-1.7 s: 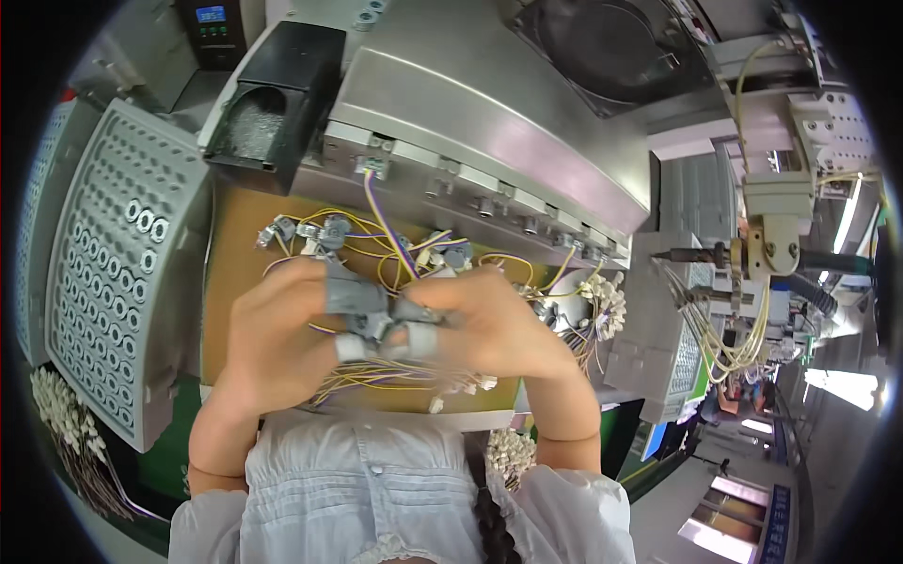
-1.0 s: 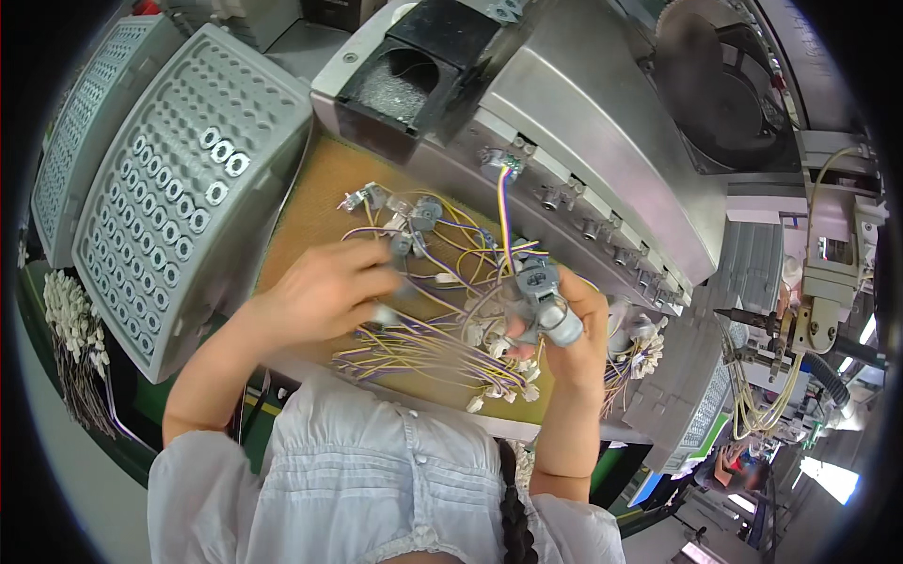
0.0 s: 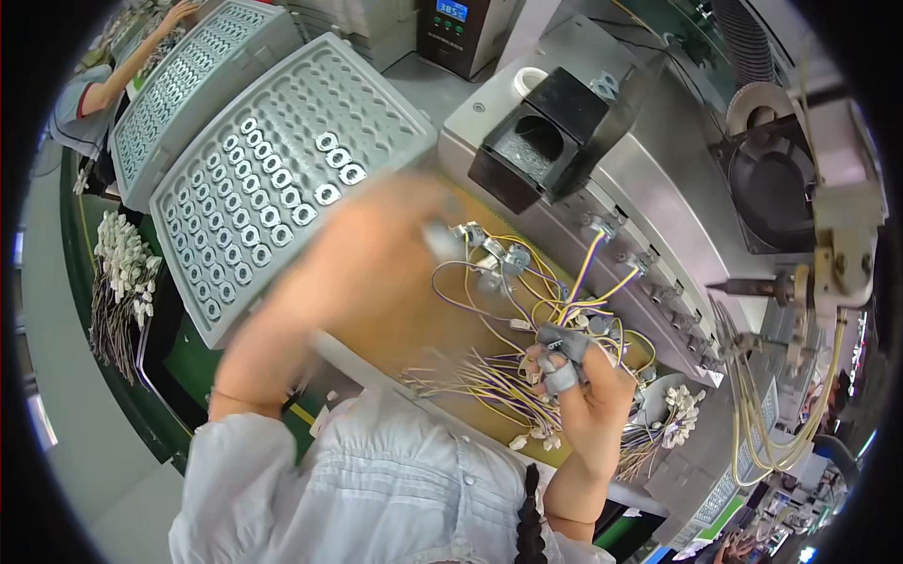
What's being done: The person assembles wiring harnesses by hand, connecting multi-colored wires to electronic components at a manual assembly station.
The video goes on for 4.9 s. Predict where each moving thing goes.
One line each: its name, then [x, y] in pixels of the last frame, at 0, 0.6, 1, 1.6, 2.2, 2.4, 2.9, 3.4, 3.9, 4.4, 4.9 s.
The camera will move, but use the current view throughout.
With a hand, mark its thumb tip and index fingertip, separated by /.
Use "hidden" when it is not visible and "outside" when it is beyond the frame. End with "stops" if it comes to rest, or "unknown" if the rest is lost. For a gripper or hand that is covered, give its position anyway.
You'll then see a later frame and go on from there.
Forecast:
small grey stepper motor: [326, 141] [493, 333] [521, 356] [544, 382] [572, 362] [626, 334] [648, 294] [645, 297] [643, 301] [640, 304] [648, 285]
yellow and purple wire harness: [515, 343] [531, 353] [539, 344] [556, 353] [543, 380] [580, 359] [595, 339] [605, 336] [605, 336] [592, 343] [610, 328]
left hand: [419, 237]/[439, 212] [477, 341]/[511, 314] [487, 352]/[514, 331] [488, 373]/[529, 354] [514, 361]/[529, 340] [473, 359]/[497, 348] [472, 344]/[481, 328] [460, 330]/[481, 323] [480, 348]/[501, 327] [483, 360]/[503, 342] [477, 340]/[494, 328]
right hand: [555, 357]/[551, 335] [536, 363]/[538, 355] [531, 382]/[538, 369] [550, 386]/[550, 391] [581, 371]/[565, 356] [648, 347]/[602, 329] [666, 297]/[626, 279] [644, 372]/[663, 352] [715, 378]/[733, 370] [653, 316]/[627, 297] [674, 289]/[622, 275]

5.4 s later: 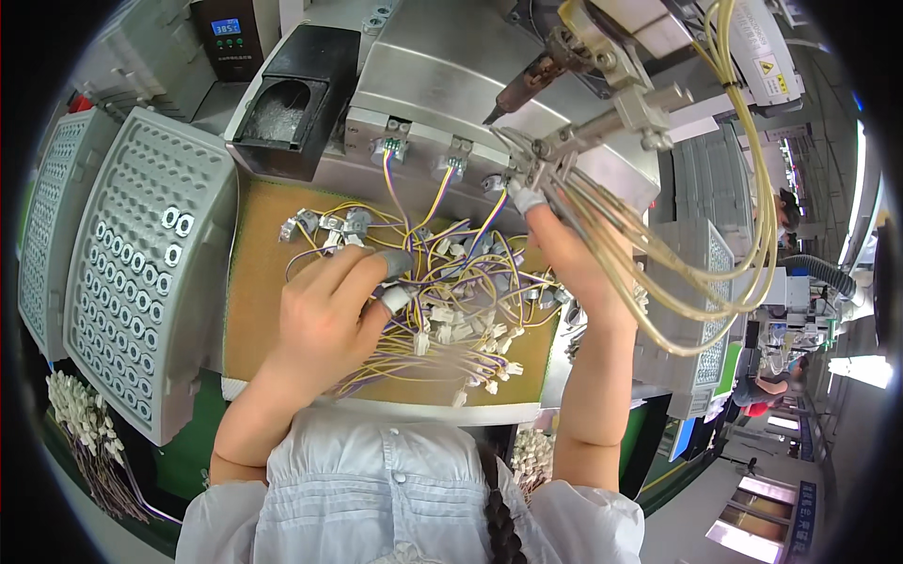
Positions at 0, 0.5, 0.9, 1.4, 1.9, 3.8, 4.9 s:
small grey stepper motor: [171, 217] [171, 217] [171, 217] [166, 215] [347, 331] [438, 308] [547, 201]
yellow and purple wire harness: hidden hidden hidden [521, 330] [413, 303] [421, 335] [532, 259]
left hand: [384, 292]/[385, 272] [323, 277]/[317, 249] [337, 338]/[336, 323] [156, 227]/[149, 205] [345, 346]/[338, 304] [391, 327]/[392, 293] [251, 274]/[251, 237]
right hand: [533, 206]/[546, 214] [582, 260]/[585, 237] [389, 333]/[370, 304] [549, 321]/[579, 273] [437, 330]/[431, 306] [447, 342]/[442, 313] [453, 333]/[451, 311]

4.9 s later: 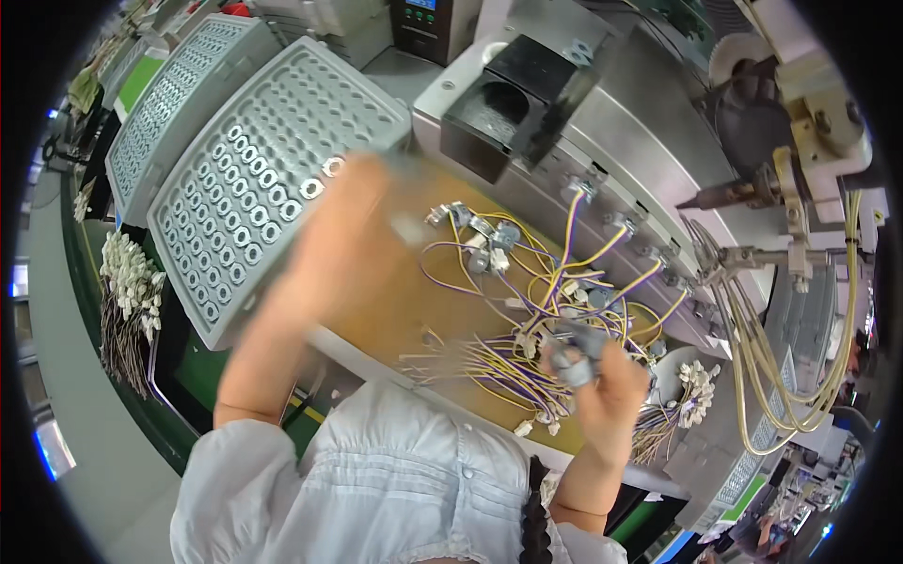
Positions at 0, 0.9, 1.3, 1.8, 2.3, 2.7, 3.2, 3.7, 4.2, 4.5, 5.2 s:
small grey stepper motor: [334, 166] [548, 345] [570, 360] [623, 351] [696, 312] hidden hidden hidden hidden hidden hidden
small grey stepper motor: [312, 188] [312, 188] [312, 188] [312, 188] [312, 188] [312, 188] [312, 188] [312, 188] [357, 223] [519, 342] [540, 367]
yellow and purple wire harness: [529, 327] [557, 329] [564, 337] [570, 366] [638, 350] hidden hidden hidden hidden hidden hidden
yellow and purple wire harness: hidden hidden hidden hidden hidden hidden hidden [476, 294] [528, 328] [547, 322] [564, 337]
left hand: [381, 235]/[395, 202] [508, 348]/[528, 323] [508, 347]/[538, 335] [473, 323]/[501, 311] [482, 340]/[512, 331] [439, 329]/[450, 309] [474, 323]/[487, 295] [393, 260]/[403, 240] [346, 234]/[350, 188] [495, 355]/[512, 314] [490, 367]/[519, 346]
right hand: [557, 361]/[561, 341] [539, 376]/[553, 371] [556, 377]/[556, 381] [600, 367]/[596, 351] [707, 316]/[676, 304] [721, 362]/[740, 348] [718, 361]/[734, 338] [519, 349]/[527, 328] [545, 344]/[540, 338] [524, 374]/[535, 365] [545, 389]/[550, 388]

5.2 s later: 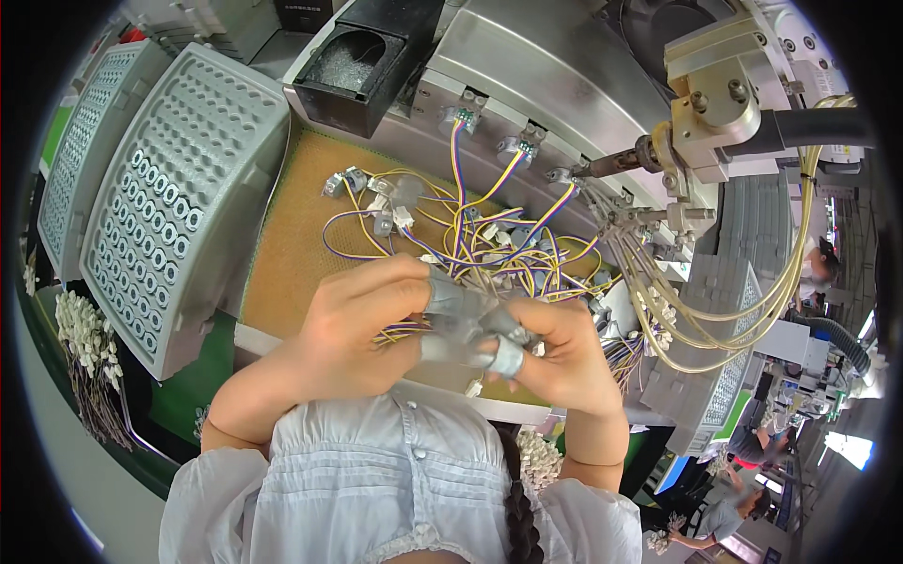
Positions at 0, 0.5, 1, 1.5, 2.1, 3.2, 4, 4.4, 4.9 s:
small grey stepper motor: [468, 331] [490, 329] [635, 313] [653, 269] hidden hidden hidden hidden hidden
small grey stepper motor: [193, 221] [193, 221] [193, 221] [193, 221] hidden [389, 291] [426, 287] [460, 207] [471, 132]
yellow and purple wire harness: [487, 296] [473, 353] [581, 319] [603, 298] hidden hidden hidden hidden hidden
yellow and purple wire harness: hidden hidden hidden hidden [397, 278] [415, 273] [409, 316] [421, 270] [423, 206]
left hand: [413, 340]/[435, 314] [436, 316]/[472, 307] [337, 305]/[354, 291] [373, 295]/[371, 273] [233, 243]/[223, 203] [366, 311]/[369, 271] [375, 275]/[374, 233] [361, 315]/[367, 297] [388, 307]/[402, 293]
right hand: [475, 356]/[482, 353] [483, 345]/[480, 334] [642, 313]/[615, 287] [673, 282]/[646, 265] [400, 300]/[387, 267] [392, 319]/[418, 307] [398, 284]/[397, 271] [450, 201]/[427, 207] [464, 154]/[441, 148]

